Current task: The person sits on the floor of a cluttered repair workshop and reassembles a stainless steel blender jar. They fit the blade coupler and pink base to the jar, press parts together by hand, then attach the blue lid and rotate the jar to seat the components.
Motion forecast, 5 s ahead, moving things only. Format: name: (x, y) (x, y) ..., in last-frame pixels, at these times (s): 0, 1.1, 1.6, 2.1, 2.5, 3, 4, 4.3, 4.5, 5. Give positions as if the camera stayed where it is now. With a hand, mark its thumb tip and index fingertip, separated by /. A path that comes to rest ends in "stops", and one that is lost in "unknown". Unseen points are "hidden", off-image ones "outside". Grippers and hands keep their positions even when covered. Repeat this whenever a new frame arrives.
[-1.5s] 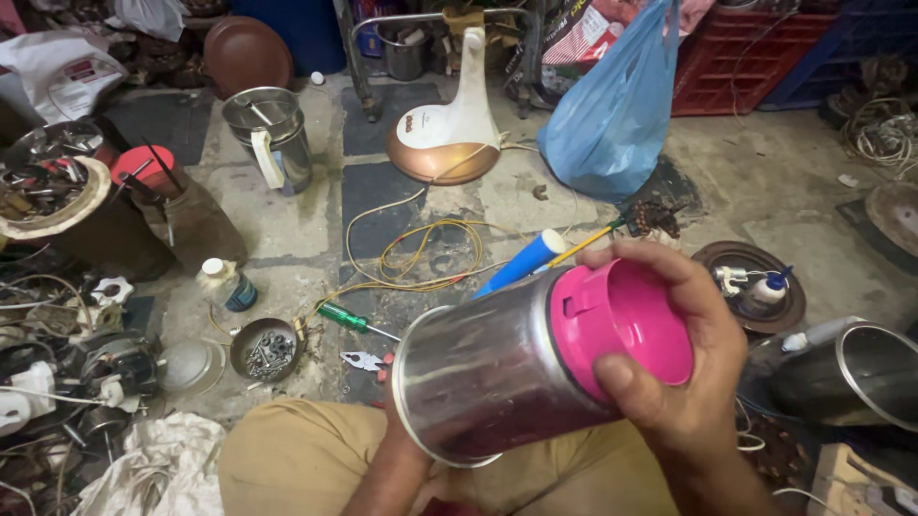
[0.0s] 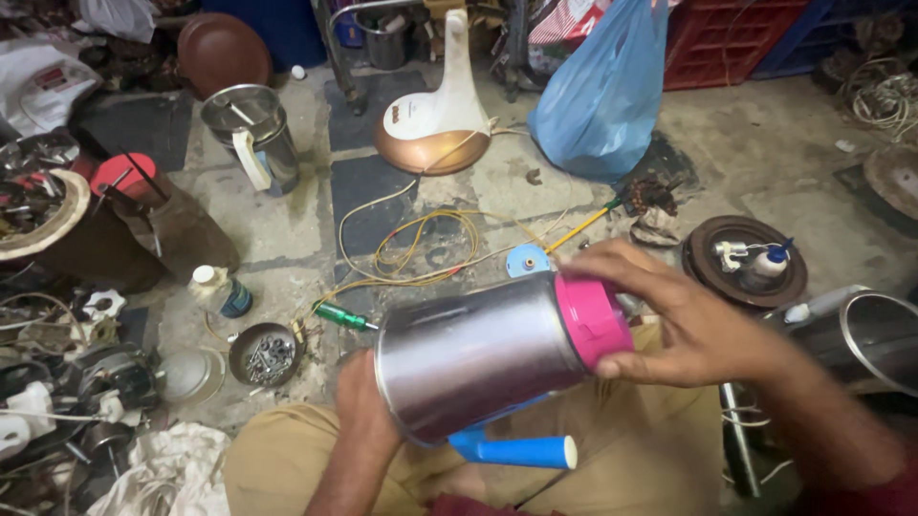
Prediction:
steel blender jar with blue handle: (476, 358) (468, 367) (493, 367) (481, 373) (486, 388) (490, 360) (422, 413) (410, 406) (414, 405) (421, 444)
pink plastic jar base: (594, 321) (581, 342) (646, 381) (645, 375) (673, 411) (615, 374) (548, 402) (517, 377) (515, 372) (529, 405)
grey metal rod tool with flanged ends: hidden (318, 377) (301, 338) (300, 355) (275, 352) (275, 333) (244, 398) (235, 431) (248, 438) (240, 458)
left hand: (430, 370)/(418, 360) (400, 382)/(385, 372) (381, 348)/(375, 338) (403, 377)/(385, 355) (386, 379)/(369, 357) (373, 317)/(359, 333) (320, 409)/(317, 362) (308, 431)/(305, 389) (308, 427)/(306, 391) (382, 490)/(392, 424)
right hand: (601, 366)/(570, 259) (577, 349)/(546, 275) (653, 353)/(594, 310) (657, 448)/(613, 326) (678, 458)/(649, 354) (623, 330)/(569, 322) (552, 374)/(526, 355) (535, 355)/(522, 334) (517, 350)/(497, 343) (530, 433)/(520, 358)

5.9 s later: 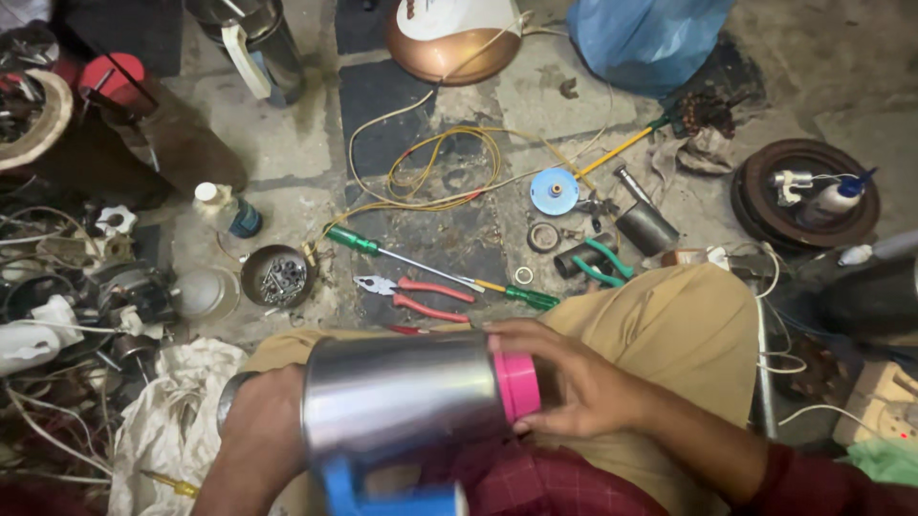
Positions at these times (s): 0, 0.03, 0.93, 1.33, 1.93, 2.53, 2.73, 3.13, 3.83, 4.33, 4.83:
steel blender jar with blue handle: (402, 401) (401, 406) (573, 229) (603, 223) (668, 270) (644, 272) (631, 261) (485, 215) (438, 247) stops
pink plastic jar base: (516, 383) (513, 378) (694, 245) hidden hidden hidden hidden hidden (554, 211) (573, 197) (559, 227)
grey metal rod tool with flanged ends: (241, 404) (240, 404) (345, 326) (367, 343) (342, 316) (369, 339) (368, 331) (422, 308) (380, 257) (451, 305) (446, 311)
black rubber gasket disc: hidden hidden hidden hidden hidden hidden hidden hidden (550, 213) (553, 204) (540, 237)
left hand: (338, 409)/(320, 398) (337, 409)/(322, 399) (313, 362)/(311, 331) (336, 368)/(330, 346) (327, 344)/(310, 321) (352, 355)/(330, 338) (351, 356)/(334, 333) (438, 343)/(404, 288) (400, 291)/(375, 275) (427, 331)/(430, 293) (436, 344)/(429, 296)
right hand: (523, 416)/(496, 336) (524, 430)/(496, 346) (694, 262)/(651, 213) (745, 237)/(682, 213) (733, 232)/(681, 217) (731, 237)/(667, 221) (703, 217)/(641, 203) (562, 199)/(519, 205) (592, 182)/(541, 191) (596, 168)/(555, 169) (577, 207)/(536, 188)

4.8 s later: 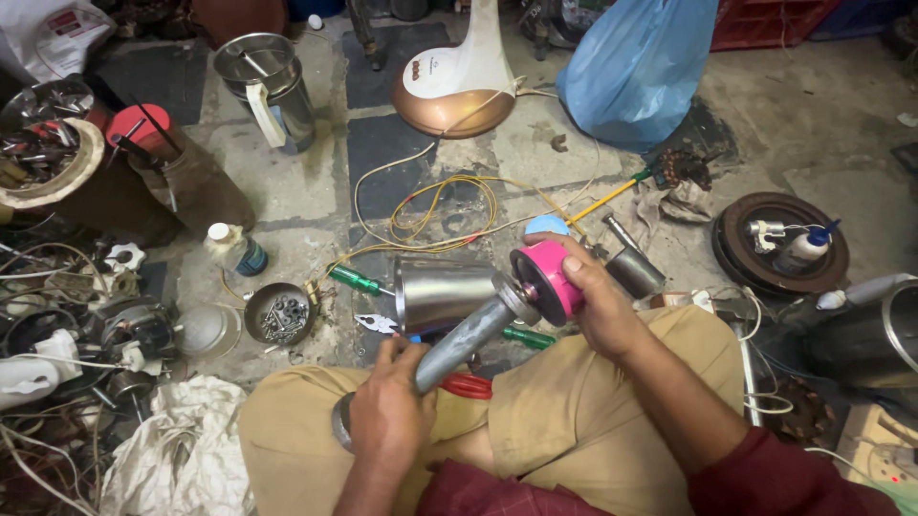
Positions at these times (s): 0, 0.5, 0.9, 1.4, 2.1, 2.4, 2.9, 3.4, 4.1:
pink plastic jar base: (552, 278) (538, 302) (553, 305) (569, 317) (563, 335) (559, 331) (571, 337) (575, 340) (659, 332)
grey metal rod tool with flanged ends: (445, 357) (434, 361) (436, 362) (443, 367) (437, 375) (431, 372) (439, 372) (437, 371) (368, 356)
black rubber gasket disc: (535, 287) (519, 310) (534, 313) (546, 324) (541, 342) (537, 337) (547, 341) (550, 345) hidden
left hand: (434, 390)/(428, 342) (411, 383)/(418, 349) (407, 389)/(418, 350) (415, 389)/(419, 363) (406, 389)/(418, 364) (402, 387)/(414, 363) (408, 383)/(417, 365) (404, 381)/(417, 365) (329, 385)/(345, 343)
right hand: (569, 261)/(531, 241) (552, 315)/(526, 263) (570, 305)/(548, 280) (576, 305)/(546, 271) (572, 308)/(543, 277) (575, 323)/(543, 278) (582, 318)/(556, 303) (575, 304)/(559, 310) (633, 376)/(636, 310)

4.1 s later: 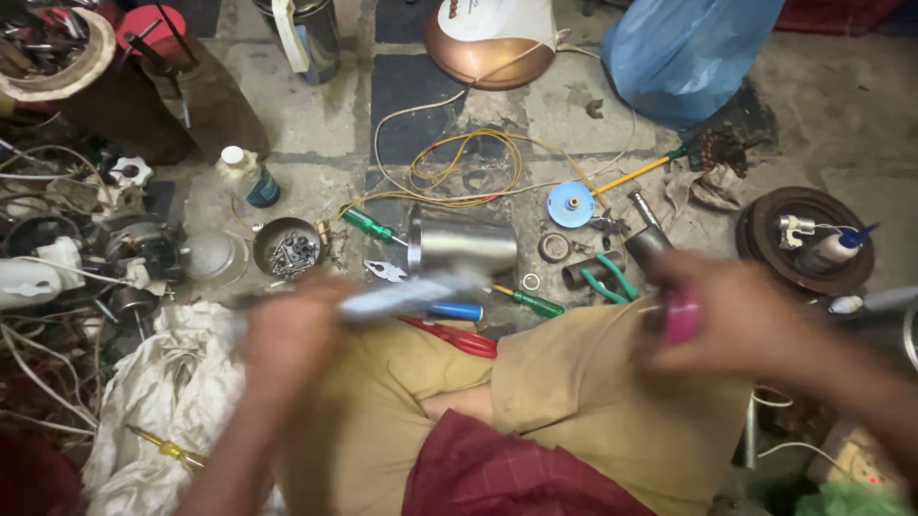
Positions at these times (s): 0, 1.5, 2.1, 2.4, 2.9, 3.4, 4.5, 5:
pink plastic jar base: (680, 314) (616, 416) (572, 399) (562, 382) (577, 378) (577, 361) (588, 369) (584, 357)
grey metal rod tool with flanged ends: (376, 302) (403, 426) (397, 427) (398, 413) (405, 405) (405, 387) (411, 383) (407, 375)
black rubber gasket disc: hidden (577, 411) (540, 400) (534, 387) (549, 381) (548, 363) (558, 370) (553, 358)
left hand: (334, 327)/(354, 287) (379, 453)/(385, 414) (375, 450)/(384, 413) (371, 430)/(381, 403) (372, 414)/(385, 395) (373, 392)/(384, 378) (381, 382)/(388, 373) (376, 376)/(386, 362)
right hand: (647, 355)/(659, 290) (640, 442)/(583, 360) (589, 451)/(557, 340) (576, 429)/(548, 332) (588, 357)/(566, 316) (600, 398)/(577, 309) (588, 397)/(563, 301) (594, 365)/(574, 272)

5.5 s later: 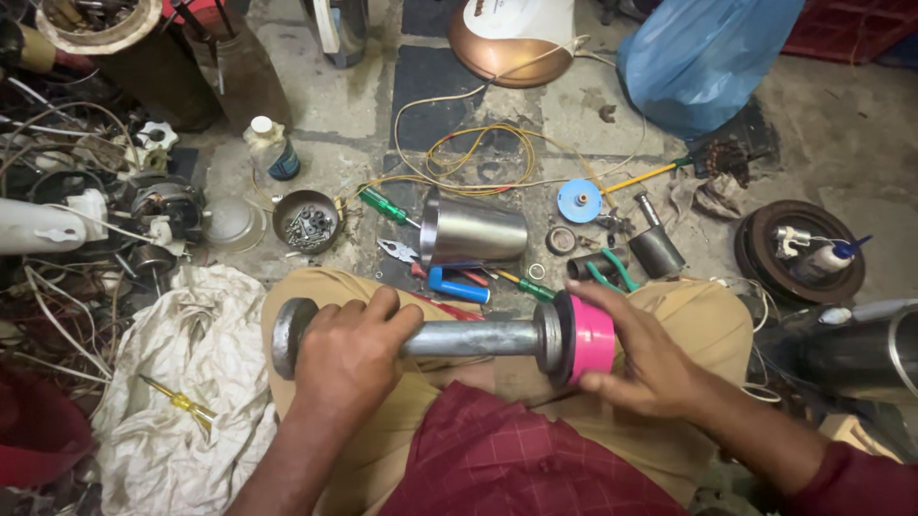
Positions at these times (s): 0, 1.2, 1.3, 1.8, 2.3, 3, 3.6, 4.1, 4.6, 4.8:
pink plastic jar base: (591, 340) (664, 314) (650, 307) (579, 301) (477, 281) (479, 279) (480, 313) (477, 319) (472, 310) (469, 298)
grey metal rod tool with flanged ends: (426, 338) (289, 317) (336, 358) (457, 398) (456, 385) stops
black rubber gasket disc: (564, 340) (630, 312) (618, 303) (587, 288) (504, 294) (499, 299) (495, 304) (492, 311) (491, 309) (489, 301)
small metal nut: hidden (628, 310) (613, 300) (592, 284) (514, 292) hidden hidden hidden hidden (498, 300)
left hand: (393, 339)/(403, 330) (277, 351)/(268, 322) (312, 401)/(319, 353) (462, 418)/(459, 369) (487, 268)/(492, 253) (499, 273)/(489, 256) (481, 273)/(489, 277) (479, 281)/(491, 290) (477, 274)/(486, 274) (480, 272)/(485, 272)
right hand: (587, 368)/(579, 286) (619, 353)/(626, 277) (612, 347)/(617, 272) (586, 326)/(593, 254) (512, 308)/(523, 275) (500, 301)/(501, 286) (508, 321)/(498, 288) (514, 328)/(500, 301) (514, 319)/(503, 291) (496, 315)/(502, 289)

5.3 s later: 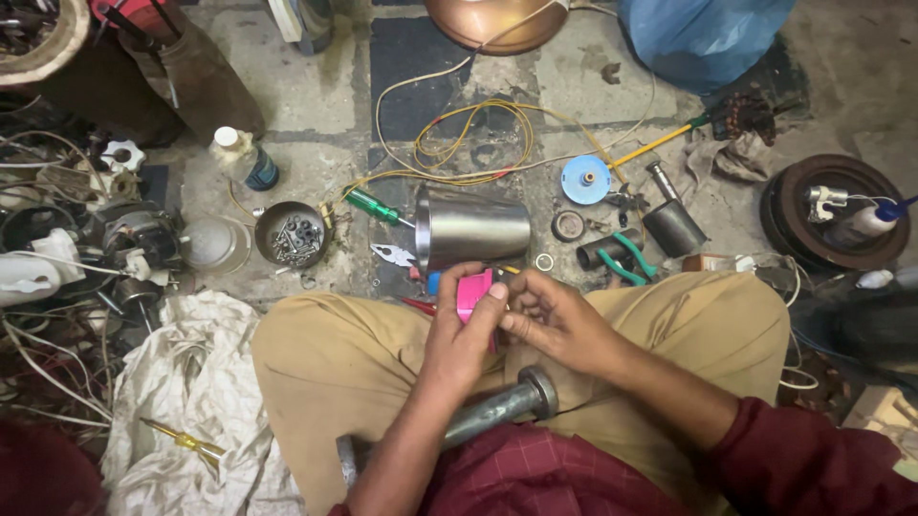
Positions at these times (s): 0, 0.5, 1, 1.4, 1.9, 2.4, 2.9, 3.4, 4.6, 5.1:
pink plastic jar base: (475, 298) (462, 305) (482, 305) (484, 307) (487, 292) (458, 288) (462, 284) (402, 271) (430, 271) (428, 288)
black rubber gasket disc: (490, 311) (486, 308) (503, 310) (508, 311) (520, 292) (593, 171) (586, 168) (580, 174) (564, 182) (564, 182)
small metal nut: (518, 299) (533, 285) (539, 305) (549, 294) (561, 281) hidden hidden hidden hidden (497, 304)
left hand: (491, 290)/(480, 271) (470, 277)/(475, 271) (485, 286)/(483, 264) (481, 287)/(487, 266) (464, 269)/(477, 254) (424, 260)/(464, 257) (421, 259)/(446, 249) (347, 244)/(410, 235) (377, 258)/(416, 239) (418, 291)/(408, 253)
right hand: (499, 327)/(498, 307) (534, 303)/(529, 270) (512, 326)/(511, 297) (514, 320)/(513, 299) (521, 321)/(534, 276) (587, 147)/(582, 147) (579, 188)/(581, 158) (579, 174)/(583, 157) (456, 313)/(465, 273) (465, 313)/(470, 305)

